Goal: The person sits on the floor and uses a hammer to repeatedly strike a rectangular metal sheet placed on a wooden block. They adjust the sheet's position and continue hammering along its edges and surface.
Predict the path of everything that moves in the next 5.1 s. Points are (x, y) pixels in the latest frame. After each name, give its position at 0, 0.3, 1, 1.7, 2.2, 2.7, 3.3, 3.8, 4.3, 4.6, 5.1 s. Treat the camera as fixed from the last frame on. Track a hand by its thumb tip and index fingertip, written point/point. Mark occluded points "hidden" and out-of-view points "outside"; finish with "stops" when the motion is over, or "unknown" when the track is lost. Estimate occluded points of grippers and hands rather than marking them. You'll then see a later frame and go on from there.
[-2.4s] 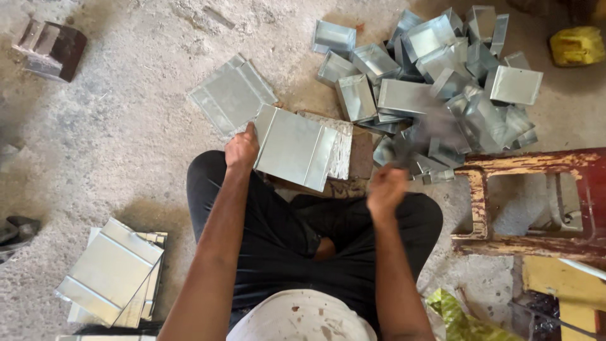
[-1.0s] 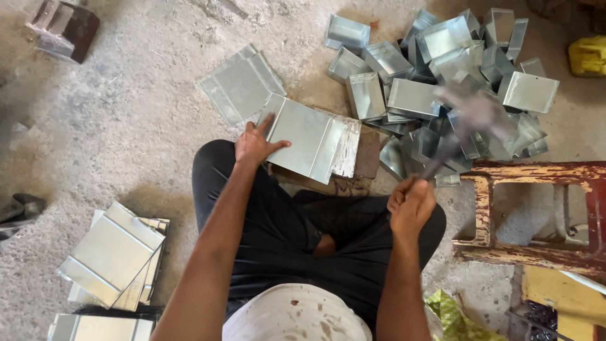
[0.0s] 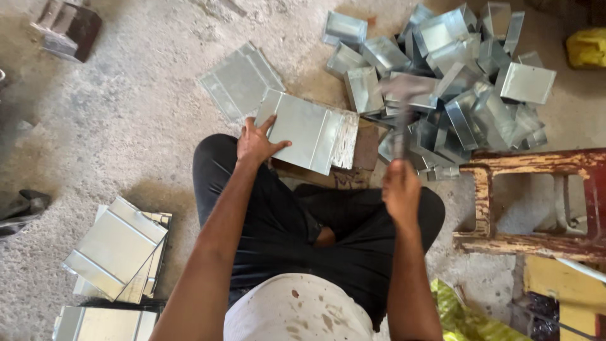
metal-headed hammer: (402, 128) (388, 164) (352, 158) (378, 159) (349, 167) (414, 191) (433, 202) (477, 191) (415, 152) (431, 213) (480, 203)
right hand: (395, 169)/(390, 182) (377, 187)/(371, 193) (355, 179)/(355, 186) (377, 186)/(371, 193) (356, 187)/(357, 189) (389, 208)/(381, 200) (394, 214)/(387, 208) (432, 221)/(415, 210) (404, 202)/(391, 204) (395, 221)/(390, 213) (418, 219)/(411, 210)

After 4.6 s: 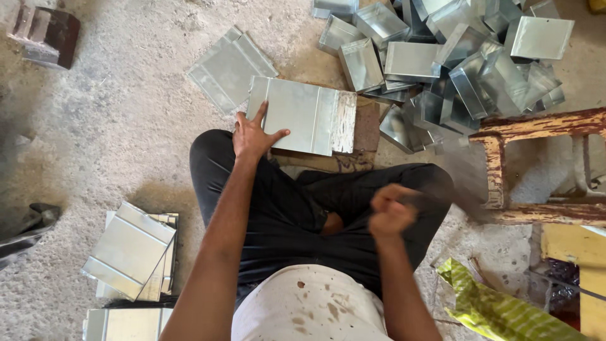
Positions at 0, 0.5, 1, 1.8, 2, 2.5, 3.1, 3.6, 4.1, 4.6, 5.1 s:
metal-headed hammer: (437, 192) (489, 182) (416, 131) (407, 177) (345, 162) (348, 170) (376, 175) (380, 174) (381, 172) (374, 177) (375, 175)
rectangular ridged metal sheet: (291, 115) (289, 114) (287, 113) (287, 111) (287, 110) (286, 112) (298, 97) (322, 84) (319, 87) (319, 84) (306, 87)
left hand: (290, 135)/(265, 101) (288, 133)/(262, 100) (287, 129)/(262, 98) (287, 128)/(261, 98) (287, 127)/(261, 97) (286, 127)/(260, 98) (286, 136)/(279, 125) (329, 132)/(325, 113) (324, 142)/(316, 127) (306, 87)/(308, 80) (298, 126)/(308, 114)
right hand: (399, 204)/(395, 195) (421, 203)/(415, 193) (398, 176)/(390, 182) (377, 193)/(368, 194) (356, 188)/(353, 195) (356, 193)/(351, 203) (379, 184)/(364, 194) (381, 183)/(368, 194) (370, 184)/(368, 196) (363, 186)/(364, 199) (361, 187)/(365, 198)

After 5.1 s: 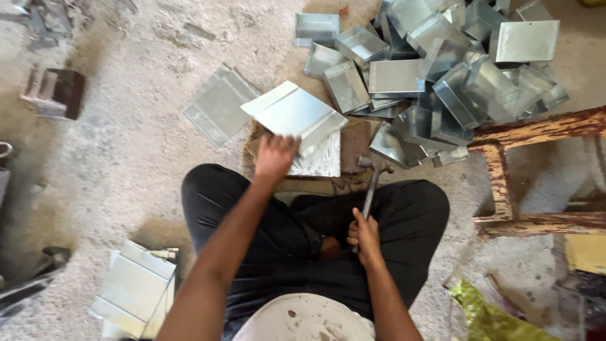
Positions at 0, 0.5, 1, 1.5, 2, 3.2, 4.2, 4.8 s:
metal-headed hammer: (368, 197) (371, 200) (368, 195) (340, 192) (330, 196) (378, 172) (499, 297) (530, 274)
rectangular ridged metal sheet: (294, 116) (302, 132) (310, 138) (279, 141) (279, 147) stops
left hand: (289, 153)/(298, 141) (281, 130)/(259, 108) (277, 151)/(268, 143) (241, 139)/(233, 133) (255, 141)/(230, 139) (253, 139)/(231, 134) stops
right hand: (355, 211)/(360, 221) (358, 213)/(359, 221) (358, 213)/(357, 223) (343, 217)/(339, 222) (328, 208)/(326, 207) (374, 201)/(368, 216) (481, 281)/(445, 243) (500, 280)/(465, 239)

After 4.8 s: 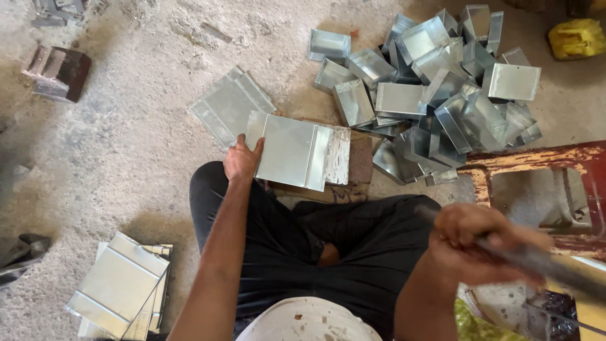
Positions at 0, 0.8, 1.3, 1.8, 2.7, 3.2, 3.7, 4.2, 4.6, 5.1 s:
metal-headed hammer: (540, 263) (478, 244) (477, 165) (401, 132) (360, 150) (362, 159) (341, 175) (420, 180) (374, 156) (340, 180)
right hand: (512, 270)/(480, 234) (419, 219)/(409, 197) (440, 191)/(420, 184) (393, 163)/(383, 175) (361, 168)/(361, 178) (363, 177)/(359, 189) (351, 190)/(350, 197) (390, 200)/(387, 186) (378, 187)/(366, 193) (350, 198)/(349, 202)

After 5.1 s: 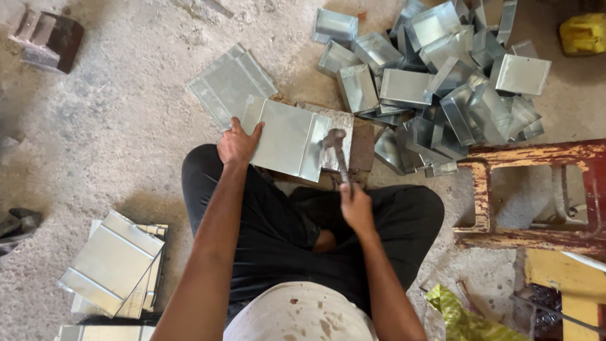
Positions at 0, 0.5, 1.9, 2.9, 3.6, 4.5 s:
metal-headed hammer: (341, 165) (423, 196) (393, 187) (399, 138) (420, 147) (463, 208)
right hand: (350, 183)/(349, 188) (389, 208)/(382, 198) (374, 202)/(369, 196) (392, 181)/(378, 186) (411, 192)/(395, 194) (402, 202)/(395, 198)

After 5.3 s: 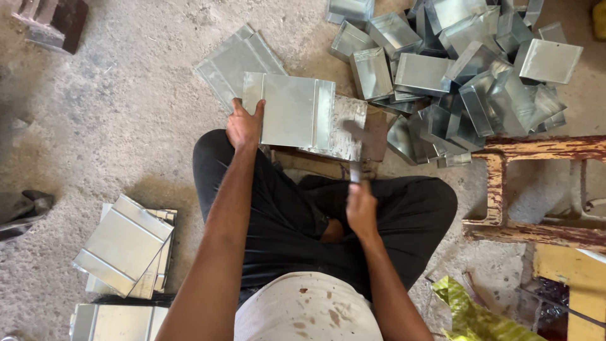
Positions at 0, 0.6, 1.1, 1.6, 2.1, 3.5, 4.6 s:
metal-headed hammer: (356, 161) (381, 174) (346, 147) (362, 161) (356, 160) (356, 174) (369, 133)
rectangular ridged metal sheet: (287, 111) (289, 110) (287, 111) (293, 109) (302, 111) (309, 128) (306, 134)
left hand: (264, 102)/(239, 102) (265, 101)/(242, 103) (264, 103)/(241, 104) (251, 104)/(245, 102) (250, 85)/(258, 95) (285, 131)/(256, 106) (292, 141)/(253, 117)
right hand: (357, 185)/(355, 189) (368, 194)/(365, 194) (352, 169)/(352, 171) (362, 182)/(356, 189) (359, 181)/(351, 189) (358, 178)/(351, 182) (371, 148)/(376, 135)

